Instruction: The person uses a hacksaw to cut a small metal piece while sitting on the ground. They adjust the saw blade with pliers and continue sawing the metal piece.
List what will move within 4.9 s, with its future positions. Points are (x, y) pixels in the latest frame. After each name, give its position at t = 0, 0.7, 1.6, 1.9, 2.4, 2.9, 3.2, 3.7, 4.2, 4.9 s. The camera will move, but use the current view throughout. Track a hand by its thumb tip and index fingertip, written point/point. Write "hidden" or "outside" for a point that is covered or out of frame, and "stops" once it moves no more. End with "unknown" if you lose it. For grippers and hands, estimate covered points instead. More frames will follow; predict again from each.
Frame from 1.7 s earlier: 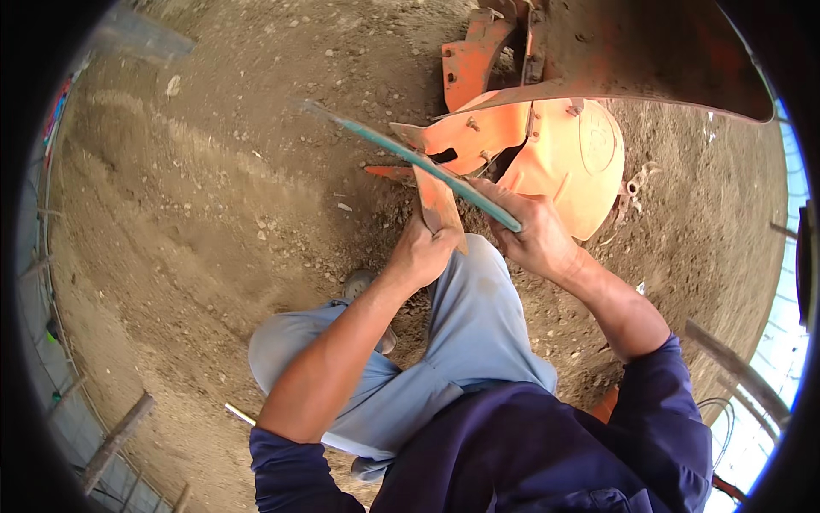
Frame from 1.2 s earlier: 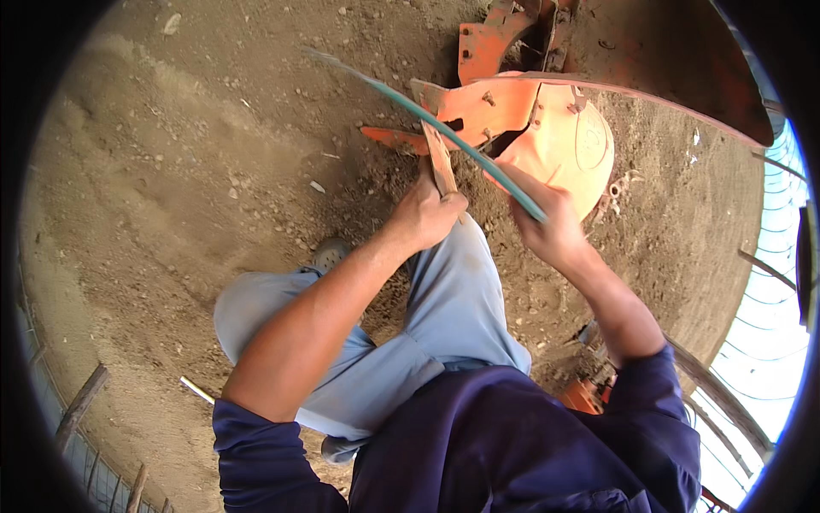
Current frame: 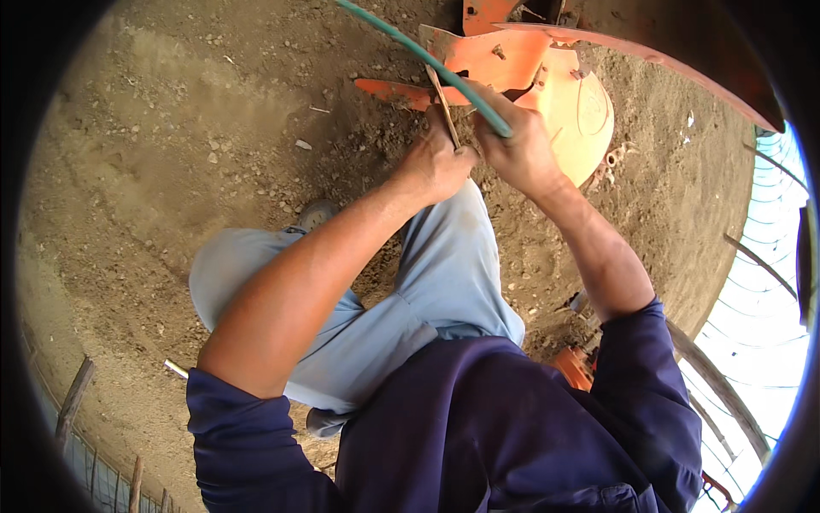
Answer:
teal hacksaw: (410, 45) (438, 68) (399, 44) (455, 79) (410, 57) (424, 52) (422, 59) (427, 66) (473, 94) (429, 60)
right hand: (505, 144)/(489, 107) (524, 154)/(506, 118) (506, 133)/(482, 94) (531, 159)/(518, 127) (500, 136)/(483, 99) (511, 136)/(492, 101) (503, 134)/(483, 100) (513, 148)/(499, 110) (554, 185)/(540, 154) (519, 150)/(503, 116)

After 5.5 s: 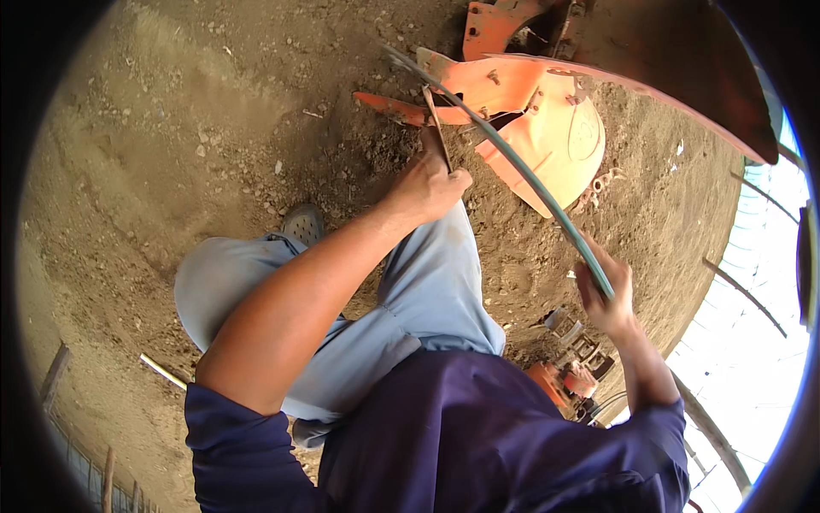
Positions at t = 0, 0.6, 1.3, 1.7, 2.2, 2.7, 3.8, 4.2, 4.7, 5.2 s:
teal hacksaw: (505, 149) (424, 84) (506, 147) (502, 145) (465, 107) (419, 78) (494, 155) (484, 146) (505, 136) (483, 121)
right hand: (570, 243)/(558, 206) (497, 174)/(487, 137) (566, 239)/(554, 205) (567, 235)/(551, 199) (539, 200)/(524, 169) (493, 161)/(479, 129) (564, 238)/(552, 205) (551, 228)/(537, 192) (564, 231)/(550, 202) (536, 204)/(523, 177)

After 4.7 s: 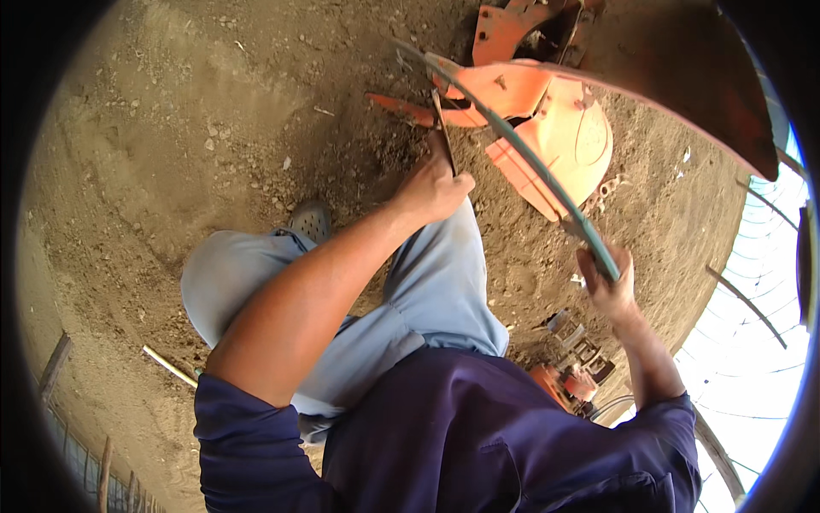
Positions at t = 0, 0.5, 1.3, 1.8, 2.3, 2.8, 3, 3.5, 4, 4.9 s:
teal hacksaw: (515, 140) (494, 124) (502, 133) (465, 106) (429, 81) (431, 76) (496, 132) (485, 126) (432, 92) (426, 81)
right hand: (570, 236)/(557, 206) (544, 209)/(531, 181) (564, 236)/(552, 205) (531, 194)/(519, 166) (495, 164)/(482, 127) (496, 164)/(484, 132) (561, 237)/(541, 202) (551, 215)/(538, 183) (509, 176)/(494, 145) (497, 172)/(487, 139)

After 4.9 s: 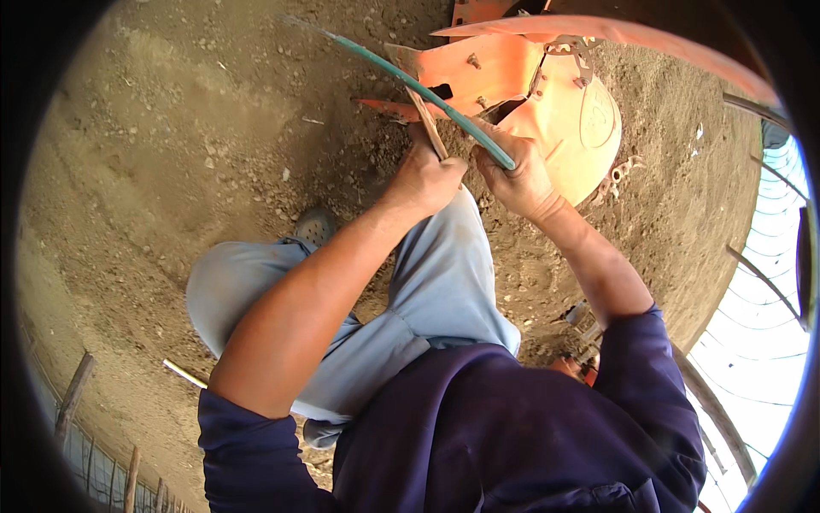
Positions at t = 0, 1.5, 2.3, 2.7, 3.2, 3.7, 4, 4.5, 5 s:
teal hacksaw: (405, 78) (513, 109) (513, 114) (513, 112) (511, 107) (479, 110) (469, 110) (452, 98) (469, 124)
small worn orange metal plate: (428, 126) (420, 140) (399, 141) (397, 141) (398, 140) (402, 141) (425, 138) (429, 127) (427, 130)
left hand: (456, 165)/(439, 121) (375, 70)/(383, 92) (394, 82)/(415, 89) (386, 87)/(409, 91) (392, 87)/(420, 95) (373, 82)/(422, 90) (440, 108)/(419, 107) (457, 124)/(445, 115) (435, 134)/(421, 117)
right hand: (491, 167)/(477, 133) (568, 260)/(570, 254) (559, 252)/(561, 235) (556, 250)/(557, 231) (557, 246)/(560, 236) (556, 232)/(560, 233) (553, 200)/(548, 177) (542, 190)/(529, 160) (558, 218)/(542, 178)

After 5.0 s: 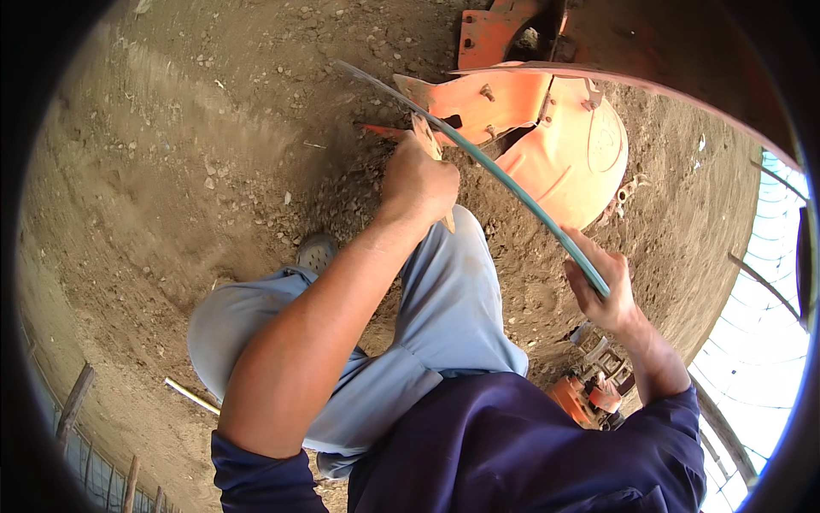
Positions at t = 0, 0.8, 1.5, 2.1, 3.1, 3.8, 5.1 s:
teal hacksaw: (479, 155) (438, 133) (435, 123) (426, 112) (487, 150) (427, 113) (416, 106)
right hand: (568, 253)/(554, 213) (524, 225)/(508, 182) (521, 200)/(500, 167) (512, 196)/(489, 160) (559, 239)/(543, 205) (508, 201)/(490, 163) (501, 196)/(485, 160)

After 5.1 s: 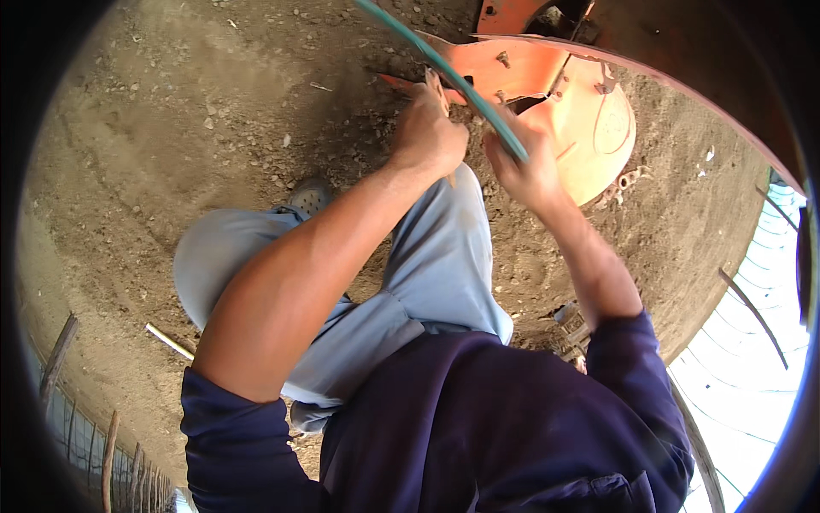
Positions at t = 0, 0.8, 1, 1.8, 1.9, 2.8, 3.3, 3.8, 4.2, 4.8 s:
teal hacksaw: (430, 55) (449, 74) (516, 136) (478, 100) (507, 118) (516, 123) (498, 104) (450, 68) (475, 90) (501, 43)
left hand: (451, 121)/(432, 95) (451, 112)/(426, 85) (456, 114)/(430, 86) (454, 120)/(430, 93) (454, 124)/(423, 96) (450, 124)/(432, 104) (454, 128)/(424, 96) (454, 121)/(425, 90) (448, 123)/(430, 103) (437, 102)/(435, 95)
right hand: (505, 153)/(493, 116) (519, 165)/(507, 130) (578, 234)/(568, 198) (557, 200)/(544, 173) (564, 211)/(548, 183) (572, 218)/(559, 199) (557, 203)/(544, 176) (519, 153)/(507, 131) (548, 191)/(533, 168) (570, 288)/(562, 283)

